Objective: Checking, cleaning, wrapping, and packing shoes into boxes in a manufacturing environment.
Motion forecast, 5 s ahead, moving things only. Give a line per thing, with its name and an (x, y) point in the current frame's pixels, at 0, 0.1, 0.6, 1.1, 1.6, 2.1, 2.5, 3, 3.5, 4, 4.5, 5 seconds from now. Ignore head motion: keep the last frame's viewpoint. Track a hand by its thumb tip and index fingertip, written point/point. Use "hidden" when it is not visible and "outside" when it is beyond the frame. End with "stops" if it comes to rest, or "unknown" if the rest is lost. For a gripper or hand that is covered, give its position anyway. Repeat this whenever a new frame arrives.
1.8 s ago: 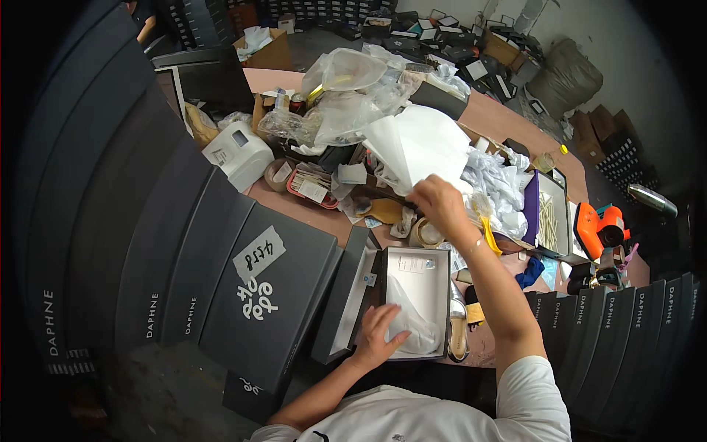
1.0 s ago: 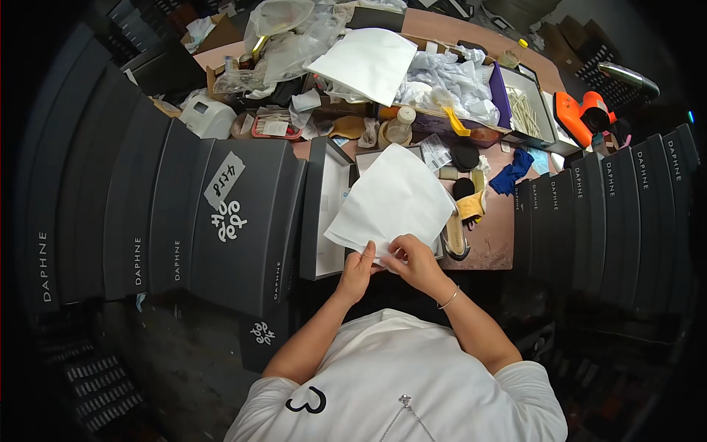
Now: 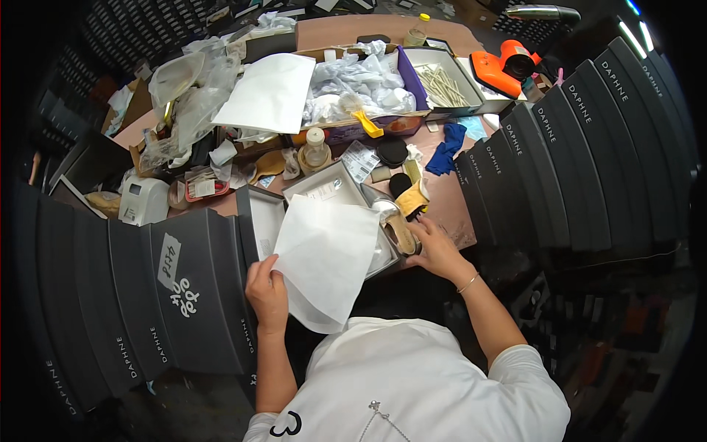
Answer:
white fabric shoe bag: (323, 256) (322, 250) (338, 258) (326, 248) (354, 236) (392, 231) (349, 230) (351, 215) (343, 248) stops
silver high-heeled shoe: (395, 227) (397, 228) (407, 294) (387, 259) hidden hidden hidden hidden hidden hidden hidden hidden
gray shoebox base with white interior: (340, 210) (340, 210) (340, 210) (340, 210) (340, 210) (340, 210) (340, 210) (340, 210) (346, 248) stops
left hand: (278, 271)/(279, 257) (274, 255)/(277, 241) (316, 226)/(313, 214) (327, 249)/(329, 234) (389, 283)/(401, 264) (392, 301)/(368, 267) (337, 268)/(318, 239) (348, 237)/(339, 218) (309, 258)/(306, 244) (299, 236)/(295, 222) (320, 239)/(319, 226) (326, 251)/(325, 224)
right hand: (398, 257)/(399, 232) (407, 263)/(404, 236) (470, 324)/(435, 289) (441, 257)/(414, 262) (419, 263)/(394, 243) (378, 266)/(376, 238) (389, 299)/(379, 289) (362, 249)/(366, 213) (365, 268)/(371, 236) (362, 268)/(367, 236) (363, 267)/(368, 235) (355, 234)/(353, 209)

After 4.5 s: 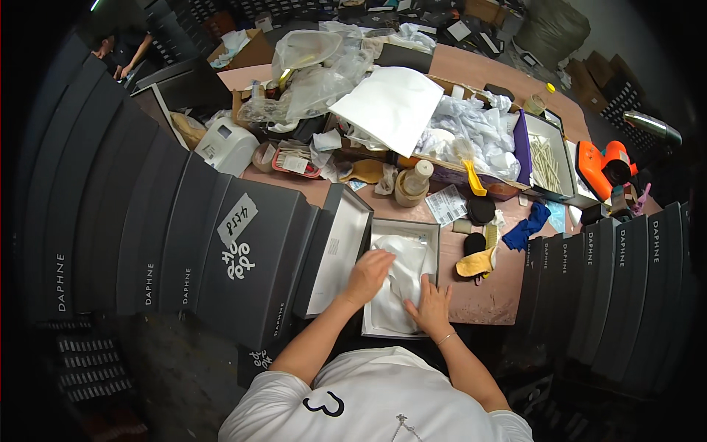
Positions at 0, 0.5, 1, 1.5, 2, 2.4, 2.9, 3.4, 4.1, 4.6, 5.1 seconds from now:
gray shoebox lid with white logo: (335, 250) (335, 250) (335, 250) (335, 250) (335, 250) (335, 250) (335, 250) (335, 250) (335, 250) (335, 250) (352, 242)
small green and white packet: hidden hidden hidden hidden hidden hidden hidden hidden (415, 245) (407, 266) (418, 252)
small blue and white packet: hidden hidden hidden hidden hidden hidden hidden (444, 134) (430, 226) (441, 131) hidden
left hand: (385, 262)/(389, 250) (391, 281)/(401, 256) (396, 228)/(401, 214) (380, 237)/(390, 217) (382, 240)/(393, 219) (380, 242)/(392, 221) (380, 243)/(391, 223) (382, 238)/(389, 220) (421, 231)/(423, 231) (394, 275)/(396, 257) (347, 293)/(338, 262)
right hand: (408, 302)/(427, 275) (419, 273)/(428, 250) (430, 150)/(424, 153) (439, 159)/(441, 159) (425, 166)/(423, 170) (420, 174)/(414, 166) (421, 160)/(420, 160) (452, 137)/(455, 145) (438, 227)/(440, 227) (446, 163)/(450, 150) (355, 286)/(357, 268)

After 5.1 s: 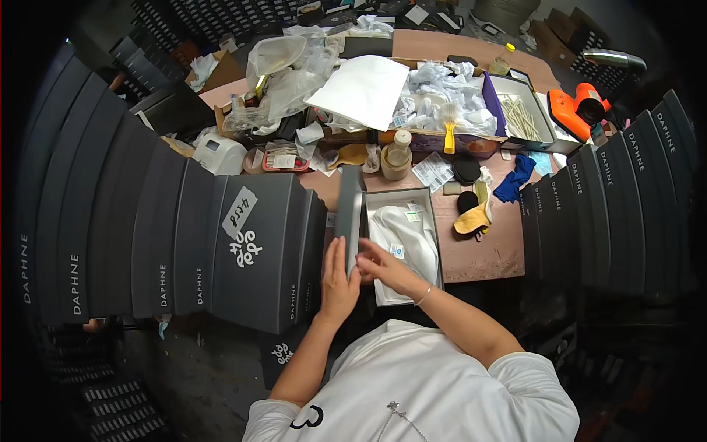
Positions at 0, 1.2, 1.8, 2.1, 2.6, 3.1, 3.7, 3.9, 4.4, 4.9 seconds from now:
white fabric shoe bag: (403, 241) (403, 241) (403, 241) (403, 241) (403, 241) (403, 241) (395, 231) (414, 230) (410, 214) (382, 232)
gray shoebox base with white interior: (403, 245) (399, 307) (392, 293) (394, 294) (413, 270) (399, 250) stops
gray shoebox lid with white logo: (350, 223) (399, 246) (393, 232) (393, 232) (412, 238) (335, 238) stops
small blue and white packet: (397, 251) hidden hidden hidden hidden hidden (410, 233) (412, 235) (419, 240) (425, 245)
left hand: (354, 268)/(340, 238) (362, 272)/(374, 269) (345, 248)/(373, 258) (346, 251)/(375, 261) (382, 268)/(379, 266) (363, 267)/(360, 255) (410, 268)/(418, 268) (430, 256)/(452, 264) (424, 249)/(443, 252) (399, 263)/(410, 252)
right hand: (360, 259)/(359, 244) (445, 260)/(434, 262) (437, 250)/(442, 222) (438, 251)/(443, 224) (445, 256)/(454, 244) (395, 272)/(410, 231) (430, 237)/(429, 219) (439, 240)/(436, 216) (430, 253)/(432, 223) (421, 313)/(428, 309)

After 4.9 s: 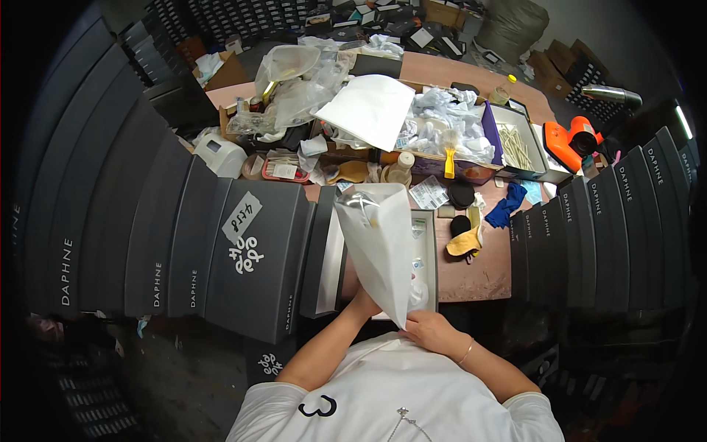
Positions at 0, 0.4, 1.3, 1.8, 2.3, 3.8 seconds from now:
white fabric shoe bag: (378, 249) (390, 270) (383, 299) (381, 300) (408, 256) (376, 261)
silver high-heeled shoe: (359, 202) (387, 230) (385, 261) (383, 260) hidden hidden
left hand: (393, 279)/(404, 270) (392, 284)/(391, 261) (398, 301)/(409, 293) (397, 301)/(408, 296) (367, 278)/(372, 273) (343, 221)/(363, 211)
right hand: (413, 328)/(419, 324) (433, 275)/(439, 236) (398, 331)/(389, 315) (402, 330)/(383, 313) (478, 258)/(476, 249) (399, 304)/(404, 261)

